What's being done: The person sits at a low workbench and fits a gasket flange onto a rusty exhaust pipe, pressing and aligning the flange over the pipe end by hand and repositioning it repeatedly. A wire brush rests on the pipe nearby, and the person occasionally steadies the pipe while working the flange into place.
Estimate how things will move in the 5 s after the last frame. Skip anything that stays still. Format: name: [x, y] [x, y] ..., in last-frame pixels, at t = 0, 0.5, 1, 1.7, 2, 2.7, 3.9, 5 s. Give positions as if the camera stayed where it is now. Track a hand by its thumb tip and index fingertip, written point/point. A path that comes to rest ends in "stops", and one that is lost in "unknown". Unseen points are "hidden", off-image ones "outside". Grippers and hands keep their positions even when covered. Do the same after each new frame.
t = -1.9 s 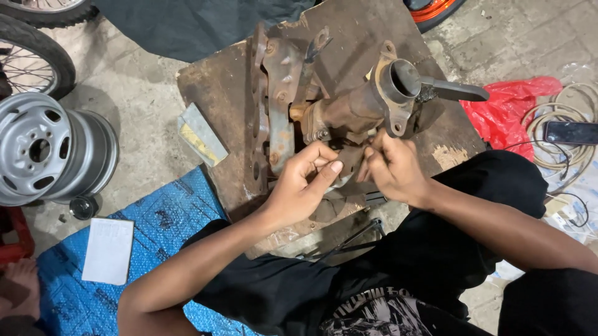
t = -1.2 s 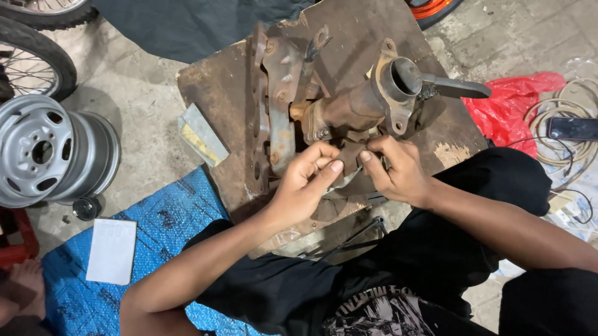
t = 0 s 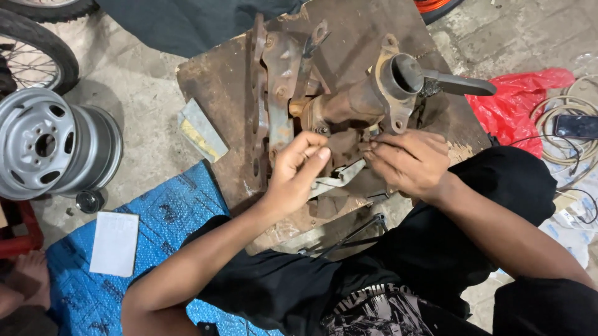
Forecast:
left hand: [322, 152]/[331, 152] [336, 171]/[347, 170] [328, 169]/[333, 171] [328, 138]/[332, 124] [350, 161]/[352, 159] [369, 141]/[368, 115] [350, 120]/[382, 83] [336, 116]/[342, 68]
right hand: [369, 145]/[373, 147] [365, 153]/[371, 158] [392, 127]/[411, 126] [388, 118]/[408, 119] [381, 130]/[398, 126] [373, 132]/[385, 129] [386, 126]/[390, 116] [379, 130]/[391, 124]

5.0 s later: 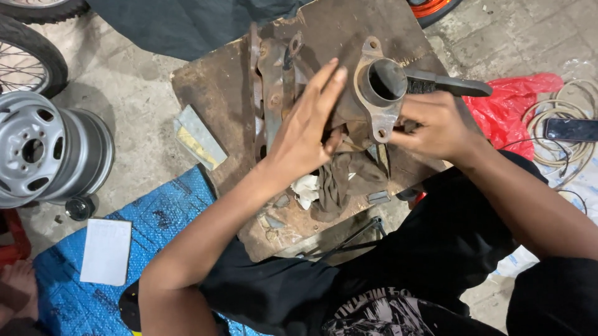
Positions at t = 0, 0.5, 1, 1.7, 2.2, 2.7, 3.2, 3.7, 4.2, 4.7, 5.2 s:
left hand: [334, 119]/[340, 72] [339, 122]/[345, 69] [340, 119]/[347, 69] [329, 129]/[340, 77] [334, 121]/[348, 74] [332, 120]/[349, 72] [333, 129]/[343, 78] [331, 132]/[340, 81] [333, 133]/[344, 79] [335, 117]/[349, 70] [331, 120]/[346, 73]
right hand: [377, 133]/[389, 127] [382, 117]/[404, 117] [374, 123]/[386, 125] [374, 129]/[404, 62] [361, 130]/[379, 77] [357, 134]/[371, 77] [359, 134]/[362, 102] [355, 130]/[399, 49] [361, 130]/[416, 42] [347, 129]/[354, 103] [350, 127]/[370, 101]

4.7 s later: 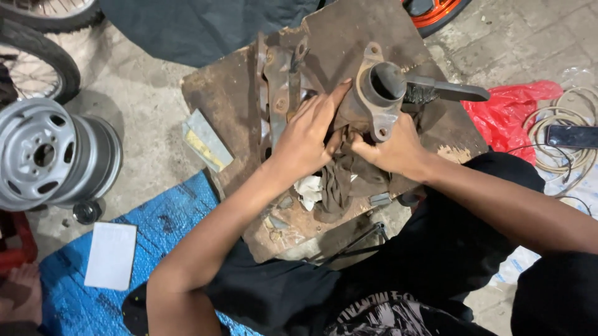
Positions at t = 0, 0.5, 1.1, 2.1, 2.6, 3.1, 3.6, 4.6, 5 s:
left hand: [338, 120]/[352, 74] [334, 123]/[349, 77] [340, 119]/[353, 74] [340, 125]/[352, 80] [340, 122]/[352, 79] [343, 123]/[347, 79] [343, 121]/[348, 80] [337, 125]/[352, 79] [337, 133]/[346, 86]
right hand: [350, 132]/[356, 107] [353, 130]/[372, 105] [353, 135]/[359, 109] [352, 130]/[371, 92] [359, 131]/[352, 103] [356, 129]/[353, 107] [353, 132]/[356, 108] [354, 126]/[388, 56] [361, 131]/[376, 89]

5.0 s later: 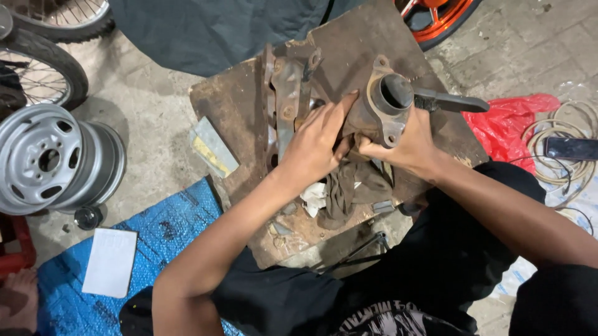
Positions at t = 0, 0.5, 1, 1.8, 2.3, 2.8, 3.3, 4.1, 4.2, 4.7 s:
left hand: [343, 139]/[352, 93] [344, 141]/[353, 94] [347, 140]/[354, 92] [350, 139]/[353, 93] [343, 140]/[351, 93] [349, 130]/[358, 85] [342, 129]/[359, 87] [344, 137]/[351, 95] [342, 140]/[349, 100] [339, 154]/[350, 128]
right hand: [365, 138]/[381, 97] [358, 139]/[435, 65] [356, 140]/[411, 60] [359, 138]/[406, 61] [352, 140]/[378, 79] [362, 134]/[367, 118] [370, 154]/[374, 128] [373, 163]/[377, 146] [373, 164]/[376, 146] [370, 158]/[371, 141]

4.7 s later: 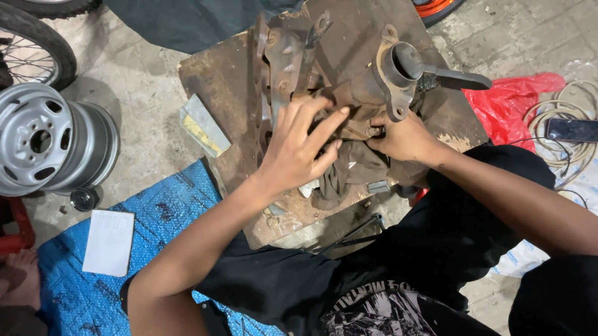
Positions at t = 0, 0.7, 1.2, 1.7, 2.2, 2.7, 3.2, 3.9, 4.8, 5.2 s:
dirty brown and white rag: [346, 172] [349, 170] [352, 174] [353, 169] [350, 166] [367, 173] [365, 169] [350, 163] stops
left hand: [337, 136]/[348, 108] [328, 189]/[323, 171] [336, 163]/[344, 154] [337, 193]/[328, 182] [343, 153]/[351, 150] [370, 206]/[355, 162] [360, 170]/[354, 178] [340, 147]/[353, 161] [342, 153]/[353, 149] [347, 154]/[348, 180]
right hand: [369, 142]/[371, 124] [367, 148]/[373, 125] [374, 137]/[378, 124] [393, 127]/[397, 111] [378, 151]/[378, 144] [373, 142]/[375, 137] [377, 139]/[380, 139] [359, 141]/[358, 140] [357, 141]/[361, 139] [355, 147]/[364, 142]

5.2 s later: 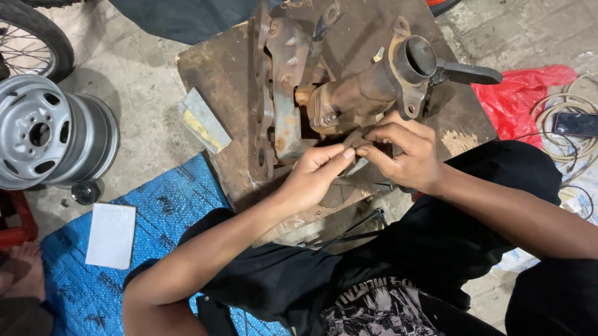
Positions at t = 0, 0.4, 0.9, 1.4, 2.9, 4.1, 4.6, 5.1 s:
left hand: [350, 150]/[351, 177] [349, 160]/[343, 173] [349, 155]/[354, 161] [341, 147]/[344, 146] [360, 119]/[348, 49] [350, 103]/[362, 59] [345, 107]/[358, 60] [345, 105]/[354, 62]
right hand: [358, 143]/[368, 137] [358, 146]/[368, 151] [363, 146]/[362, 145] [377, 148]/[375, 154] [399, 109]/[409, 105] [395, 108]/[415, 107] [379, 114]/[403, 105] [379, 107]/[400, 107]

